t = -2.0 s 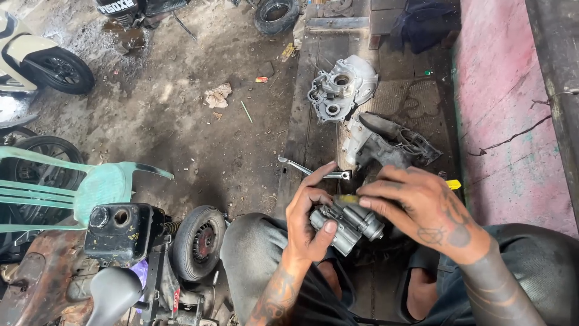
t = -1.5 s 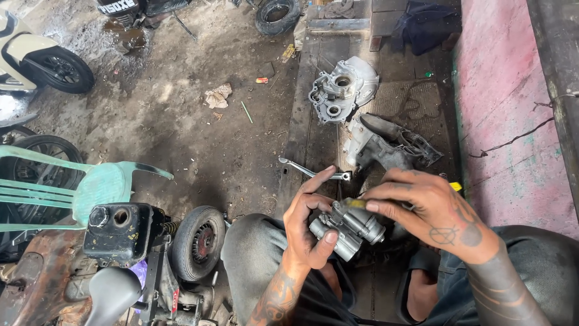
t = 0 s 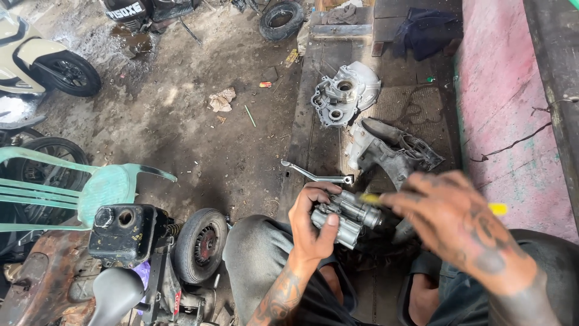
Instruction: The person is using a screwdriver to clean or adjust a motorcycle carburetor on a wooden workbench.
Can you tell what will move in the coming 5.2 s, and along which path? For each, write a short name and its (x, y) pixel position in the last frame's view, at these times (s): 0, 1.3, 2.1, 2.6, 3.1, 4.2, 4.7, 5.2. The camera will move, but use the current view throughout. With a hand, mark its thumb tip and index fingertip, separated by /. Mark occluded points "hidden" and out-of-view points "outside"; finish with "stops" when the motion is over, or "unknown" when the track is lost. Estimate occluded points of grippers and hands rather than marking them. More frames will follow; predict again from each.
grey metal carburetor: (346, 217) (336, 227) (339, 226) (341, 220) (338, 214) stops
thin yellow-handled brush: (425, 204) (392, 202) (390, 207) (404, 178) (395, 199) (386, 205) (420, 175) (399, 198)
left hand: (333, 215)/(328, 204) (316, 186)/(338, 198) (318, 184)/(352, 196) (316, 182)/(358, 198) (311, 179)/(358, 201) (320, 180)/(354, 199) (319, 180)/(353, 198) (320, 180)/(348, 198)
right hand: (392, 240)/(382, 195) (387, 206)/(371, 201) (379, 231)/(367, 230) (386, 198)/(378, 194) (376, 220)/(364, 216) (368, 223)/(360, 223) (390, 186)/(389, 180) (380, 212)/(380, 210)

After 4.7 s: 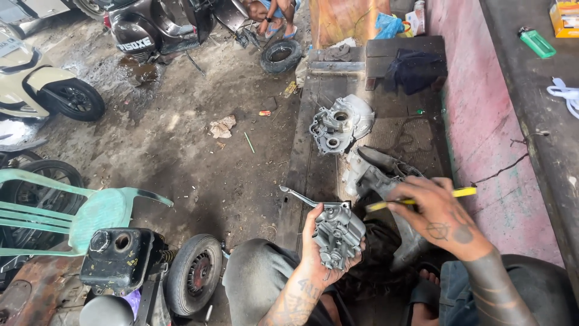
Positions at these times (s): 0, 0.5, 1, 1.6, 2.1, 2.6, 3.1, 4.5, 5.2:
thin yellow-handled brush: (416, 200) (398, 221) (407, 208) (401, 209) (397, 216) (402, 206) (394, 225) (414, 206) (418, 204)
right hand: (389, 210)/(387, 205) (380, 234)/(381, 233) (380, 211)/(398, 214) (378, 218)/(374, 220) (377, 230)/(383, 224) (378, 214)/(393, 213) (370, 240)/(383, 237) (386, 214)/(403, 215) (390, 212)/(404, 213)

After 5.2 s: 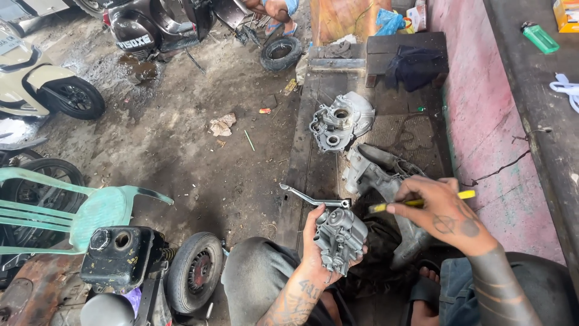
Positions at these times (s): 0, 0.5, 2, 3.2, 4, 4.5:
thin yellow-handled brush: (416, 202) (394, 227) (407, 206) (392, 224) (410, 202) (391, 218)
right hand: (388, 210)/(402, 211) (370, 246)/(379, 238) (383, 215)/(399, 215) (371, 240)/(380, 238) (383, 207)/(409, 210) (367, 227)/(380, 229)

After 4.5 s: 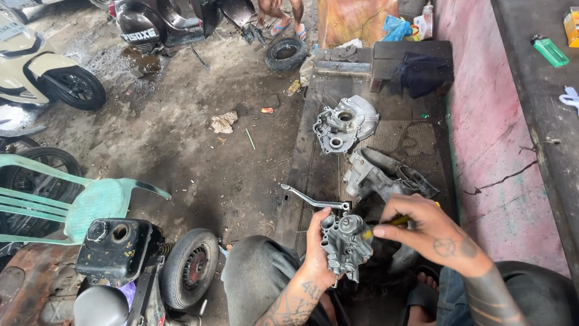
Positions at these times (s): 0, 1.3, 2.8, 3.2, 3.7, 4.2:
thin yellow-handled brush: (398, 221) (402, 224) (411, 213) (414, 210) (400, 219) (403, 207)
left hand: (326, 208)/(364, 227) (324, 205)/(358, 223) (334, 210)/(368, 236) (333, 208)/(366, 220) (333, 208)/(360, 216) (328, 212)/(359, 223)
right hand: (374, 229)/(386, 232) (380, 236)/(389, 239) (388, 220)/(401, 227) (393, 210)/(401, 223) (384, 231)/(392, 231) (387, 215)/(393, 214)

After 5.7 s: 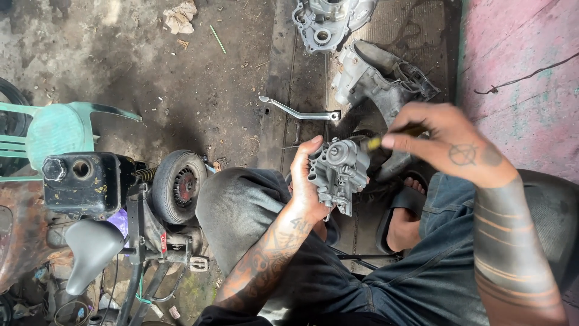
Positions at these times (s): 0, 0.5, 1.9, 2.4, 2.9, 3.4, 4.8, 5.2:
thin yellow-handled brush: (407, 133) (409, 144) (409, 147) (410, 140) (426, 123) (399, 152) (401, 151) (397, 148)
right hand: (384, 143)/(385, 143) (387, 160)/(390, 162) (382, 163)/(387, 164) (381, 154)/(388, 153) (393, 129)/(410, 136) (373, 158)/(384, 166) (372, 168)/(381, 165) (373, 165)/(375, 163)

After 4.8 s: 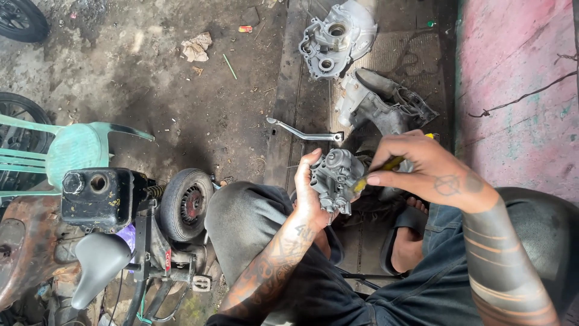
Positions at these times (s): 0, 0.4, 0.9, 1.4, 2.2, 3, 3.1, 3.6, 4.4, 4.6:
thin yellow-handled brush: (393, 164) (390, 161) (421, 138) (397, 158) (404, 146) (395, 158) (409, 141) (395, 154) (426, 136) (411, 143)
right hand: (367, 179)/(376, 177) (369, 177)/(371, 176) (386, 146)/(405, 147) (373, 167)/(381, 167) (381, 152)/(393, 156) (374, 163)/(379, 166) (382, 145)/(400, 152) (377, 160)/(386, 163) (417, 134)/(404, 127) (382, 144)/(386, 138)

